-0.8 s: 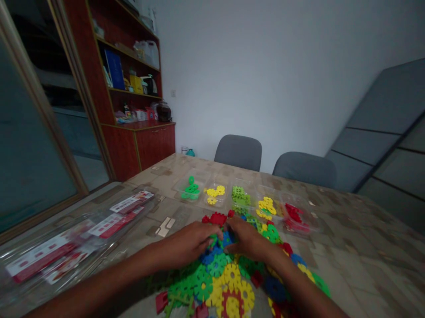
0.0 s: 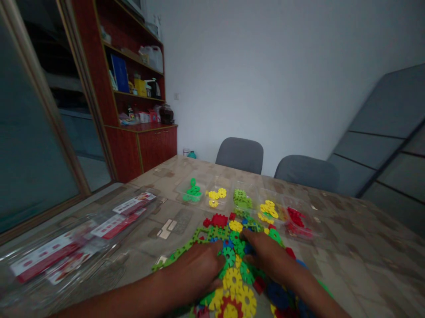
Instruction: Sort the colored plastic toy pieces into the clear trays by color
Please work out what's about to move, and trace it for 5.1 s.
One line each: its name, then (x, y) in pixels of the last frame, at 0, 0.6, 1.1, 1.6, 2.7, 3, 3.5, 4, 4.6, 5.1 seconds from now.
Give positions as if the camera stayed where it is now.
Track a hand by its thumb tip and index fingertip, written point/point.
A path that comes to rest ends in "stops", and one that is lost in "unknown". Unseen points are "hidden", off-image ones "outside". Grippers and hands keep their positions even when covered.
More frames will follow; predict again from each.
small mint-green gear piece: hidden hidden (237, 235) (203, 176) (196, 189) (196, 189) (196, 189) (196, 189) hidden hidden
small blue gear piece: (248, 248) (246, 243) (244, 238) (204, 185) (190, 192) stops
green gear disc: hidden hidden hidden hidden (229, 257) (225, 262) (220, 265) (232, 274) (201, 247) hidden
left hand: (218, 288)/(221, 272) (218, 258)/(220, 246) (199, 182)/(198, 179) (180, 187)/(188, 182) (224, 267)/(234, 251) (224, 280)/(233, 261) (218, 268)/(233, 268) (227, 273)/(240, 272) (199, 243)/(211, 249) (184, 273)/(197, 278)
right hand: (249, 261)/(241, 243) (248, 257)/(239, 251) (238, 242)/(237, 242) (200, 180)/(201, 177) (253, 252)/(248, 258) (257, 259)/(256, 261) (266, 287)/(258, 264) (269, 294)/(257, 263) (266, 271)/(258, 280) (266, 271)/(254, 272)

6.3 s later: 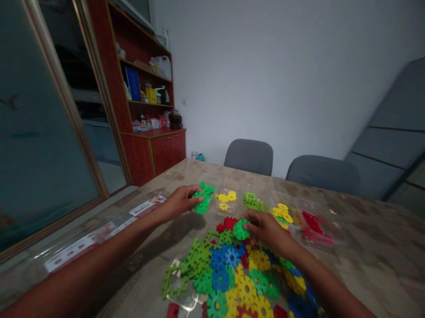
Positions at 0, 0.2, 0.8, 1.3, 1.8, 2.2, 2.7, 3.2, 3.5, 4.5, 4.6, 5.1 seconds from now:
small blue gear piece: (200, 195) (200, 195) (200, 195) (200, 195) (198, 200) (203, 214) (212, 239) hidden hidden hidden hidden hidden
green gear disc: (201, 203) (205, 233) (213, 251) (204, 185) (208, 193) stops
green gear disc: (241, 230) (231, 235) (230, 254) (212, 184) (210, 190) stops
blue slotted disc: (220, 280) (220, 280) (220, 280) (220, 280) (220, 280) (220, 280) (220, 280) (220, 280) (220, 280) (223, 275) (223, 275) (232, 281)
blue slotted disc: hidden hidden hidden hidden hidden hidden hidden hidden (233, 301) (234, 299) (234, 306) (247, 286)
left hand: (207, 203)/(204, 205) (210, 228)/(208, 230) (210, 247)/(218, 241) (208, 177)/(207, 175) (211, 191)/(211, 186) unknown
right hand: (243, 228)/(243, 228) (232, 232)/(234, 235) (232, 250)/(231, 248) (211, 177)/(212, 176) (235, 200)/(235, 199) (273, 229)/(271, 229) (340, 316)/(325, 286) (305, 312)/(287, 283) (274, 315)/(264, 297) outside/(231, 295) outside/(233, 298) (249, 292)/(249, 290)

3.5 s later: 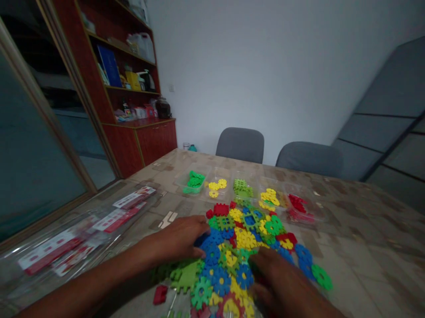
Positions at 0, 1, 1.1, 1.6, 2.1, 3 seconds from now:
blue slotted disc: (211, 254) (211, 257) (210, 257) (218, 261) (235, 262) (254, 256)
blue slotted disc: (220, 279) (221, 277) (221, 283) (234, 265) (237, 264) (256, 258)
left hand: (201, 259)/(206, 242) (206, 272)/(216, 252) (206, 273)/(215, 251) (218, 264)/(220, 256) (223, 257)/(226, 243) (206, 234)/(209, 235)
right hand: (257, 288)/(250, 273) (230, 300)/(218, 274) (232, 303)/(220, 276) (234, 270)/(235, 268) (235, 266)/(231, 260) (256, 258)/(247, 251)

